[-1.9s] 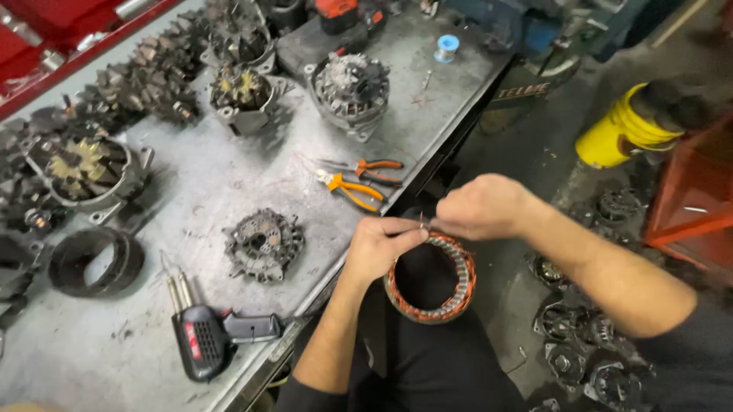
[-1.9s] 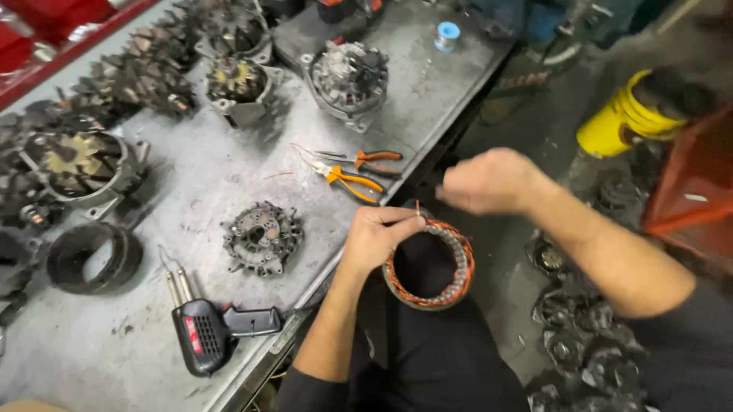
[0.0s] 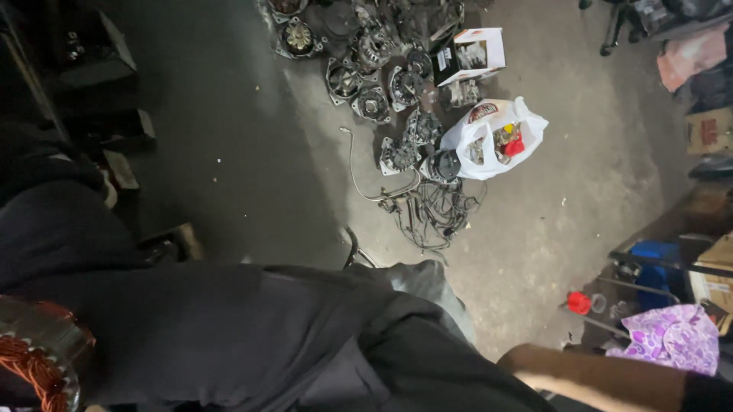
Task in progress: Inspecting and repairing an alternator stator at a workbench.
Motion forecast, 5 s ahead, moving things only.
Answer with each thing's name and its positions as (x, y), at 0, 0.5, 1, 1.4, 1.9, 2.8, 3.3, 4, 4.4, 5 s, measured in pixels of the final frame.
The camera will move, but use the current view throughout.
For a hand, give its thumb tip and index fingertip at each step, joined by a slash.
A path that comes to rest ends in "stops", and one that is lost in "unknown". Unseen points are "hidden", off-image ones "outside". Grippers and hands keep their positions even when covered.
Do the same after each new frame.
copper-wound stator ring: hidden hidden hidden outside outside (8, 324) (15, 320) (20, 314) (22, 311) (1, 310)
right hand: (486, 352)/(494, 343) (470, 344)/(479, 340) (461, 319)/(473, 319) (272, 178)/(258, 188) outside outside outside outside outside outside

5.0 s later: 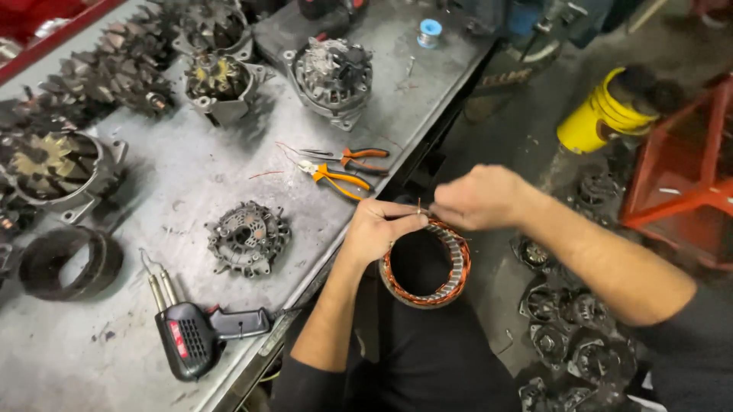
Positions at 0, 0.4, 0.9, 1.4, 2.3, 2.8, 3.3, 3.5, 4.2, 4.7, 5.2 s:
copper-wound stator ring: (425, 263) (425, 266) (418, 265) (430, 267) (439, 261) (442, 265) (445, 269) (448, 264) stops
small dark scraper blade: (427, 211) (430, 203) (435, 192) hidden hidden hidden hidden hidden hidden hidden hidden
left hand: (427, 220)/(422, 209) (424, 226)/(420, 215) (420, 221)/(422, 203) (434, 224)/(433, 214) (435, 219)/(434, 211) (437, 220)/(434, 211) (434, 221)/(433, 212) (435, 222)/(436, 213) (431, 227)/(434, 218) stops
right hand: (443, 203)/(459, 190) (451, 196)/(467, 188) (455, 199)/(441, 186) (452, 187)/(456, 182) (457, 201)/(457, 194) (459, 202)/(461, 194) (452, 204)/(460, 196) (464, 191)/(472, 189) (449, 210)/(463, 205) (454, 212)/(465, 203) (446, 206)/(462, 204)

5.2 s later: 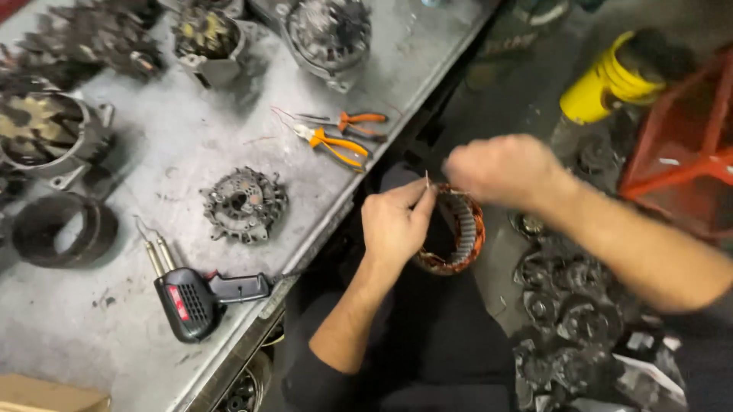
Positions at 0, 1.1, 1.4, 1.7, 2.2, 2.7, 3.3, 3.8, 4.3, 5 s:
copper-wound stator ring: (444, 230) (455, 235) (451, 229) (452, 230) (442, 241) (420, 266) (415, 273) (416, 276) (418, 274) (427, 267)
small dark scraper blade: hidden hidden hidden (491, 146) (504, 207) (489, 254) (495, 248) (440, 221) (441, 217) (442, 212)
left hand: (432, 195)/(436, 190) (437, 191)/(440, 186) (435, 190)/(439, 184) (437, 192)/(438, 184) (430, 203)/(434, 188) (426, 231)/(421, 216) (420, 231)/(422, 224) (425, 246)/(424, 235) (426, 244)/(424, 233) (438, 238)/(434, 227)
right hand: (449, 174)/(465, 171) (457, 174)/(473, 168) (455, 179)/(470, 174) (478, 151)/(491, 148) (496, 223)/(495, 234) (463, 284)/(483, 257) (485, 255)/(468, 253) (439, 225)/(457, 218) (451, 200)/(472, 198) (449, 222)/(473, 212)

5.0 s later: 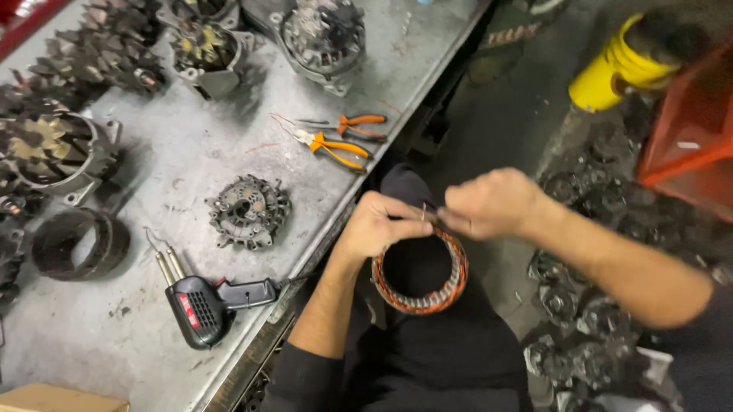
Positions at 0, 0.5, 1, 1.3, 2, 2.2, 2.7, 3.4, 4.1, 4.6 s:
copper-wound stator ring: (419, 268) (418, 272) (427, 277) (426, 283) (431, 276) (433, 276) (435, 277) (433, 281) (421, 283) (425, 294)
small dark scraper blade: (433, 211) hidden hidden hidden hidden hidden hidden hidden hidden (505, 324)
left hand: (430, 238)/(425, 227) (430, 233)/(425, 224) (434, 235)/(429, 225) (434, 234)/(430, 225) (436, 232)/(434, 224) (437, 230)/(434, 221) (435, 230)/(434, 222) (435, 234)/(431, 224) (409, 239)/(417, 226) (415, 232)/(427, 232)
right hand: (441, 220)/(465, 209) (446, 217)/(473, 210) (454, 218)/(483, 210) (455, 215)/(482, 204) (459, 214)/(488, 205) (458, 221)/(485, 212) (455, 212)/(486, 206) (460, 215)/(488, 214) (454, 333)/(463, 266) (421, 359)/(479, 304)

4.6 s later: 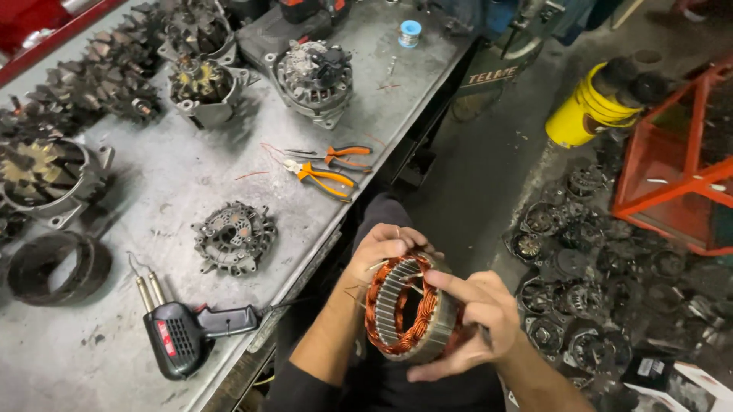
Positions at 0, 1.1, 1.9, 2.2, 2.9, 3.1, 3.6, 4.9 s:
copper-wound stator ring: (410, 307) (370, 281) (376, 278) (374, 282) (378, 282) (381, 291) (379, 286) (382, 282)
small dark scraper blade: (484, 335) (390, 335) (419, 219) (405, 222) (409, 227) (412, 237) (412, 229) hidden
left hand: (401, 248)/(413, 248) (370, 233)/(383, 219) (393, 225)/(396, 225) (394, 232)/(400, 232) (398, 237)/(404, 235) (399, 233)/(403, 232) (399, 236)/(407, 233) (404, 233)/(408, 229)
right hand: (405, 372)/(459, 315) (344, 325)/(391, 299) (429, 224)/(421, 223) (414, 220)/(405, 211) (417, 221)/(425, 217) (418, 223)/(433, 227) (420, 220)/(429, 223) (420, 210)/(432, 212)

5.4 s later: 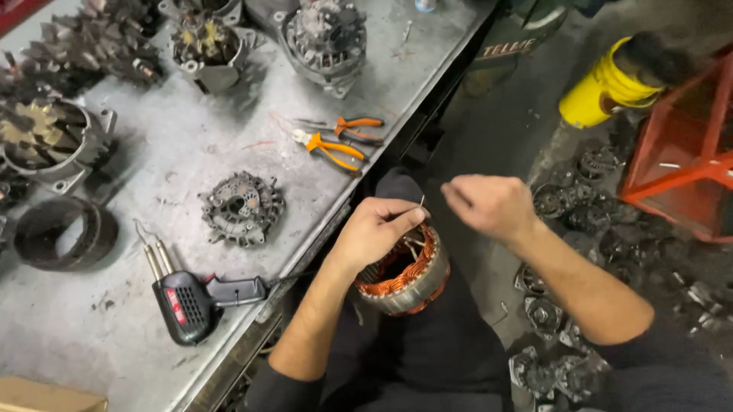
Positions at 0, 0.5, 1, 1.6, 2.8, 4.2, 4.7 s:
small dark scraper blade: hidden (463, 192) (478, 191) (461, 222) hidden (459, 212) (463, 323)
left hand: (425, 217)/(429, 213) (423, 220)/(428, 216) (428, 224)/(433, 220) (435, 226)/(440, 220) (432, 230)/(437, 227) (437, 223)/(441, 219) (428, 224)/(439, 211)
right hand: (450, 193)/(456, 191) (449, 194)/(458, 198) (454, 196)/(468, 197) (460, 211)/(466, 208) (460, 205)/(466, 204) (456, 210)/(465, 210) (426, 322)/(469, 301)

